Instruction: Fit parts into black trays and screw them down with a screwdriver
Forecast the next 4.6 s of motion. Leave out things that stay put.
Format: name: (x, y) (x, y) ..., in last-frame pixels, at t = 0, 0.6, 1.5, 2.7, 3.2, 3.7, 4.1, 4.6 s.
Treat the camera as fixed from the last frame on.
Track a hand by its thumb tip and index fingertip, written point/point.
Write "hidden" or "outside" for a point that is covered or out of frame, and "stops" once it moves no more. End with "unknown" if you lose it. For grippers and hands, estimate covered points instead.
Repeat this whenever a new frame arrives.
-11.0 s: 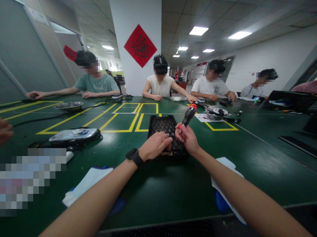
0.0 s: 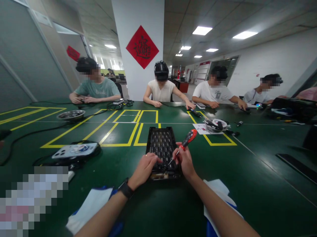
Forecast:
red and black screwdriver: (185, 144) (182, 144) (179, 143) (175, 143) (175, 143) (176, 144) (172, 143) (169, 145)
left hand: (156, 156)/(162, 162) (171, 158)/(170, 159) (169, 162)/(168, 161) (168, 163)/(169, 162) (168, 163)/(169, 162) (170, 169)/(168, 166) (167, 167)/(171, 167) (170, 173)/(168, 170)
right hand: (181, 148)/(178, 145) (177, 149)/(176, 143) (175, 151)/(174, 142) (170, 155)/(170, 154) (172, 155)/(167, 149) (169, 157)/(170, 152) (170, 157)/(165, 150) (167, 162)/(168, 154)

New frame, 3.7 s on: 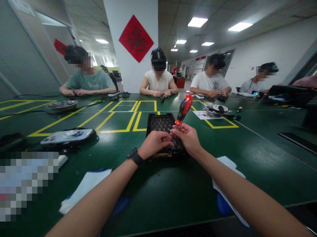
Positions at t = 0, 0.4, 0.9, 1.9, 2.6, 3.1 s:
red and black screwdriver: (181, 117) (176, 116) (173, 118) (177, 117) (179, 118) (179, 118)

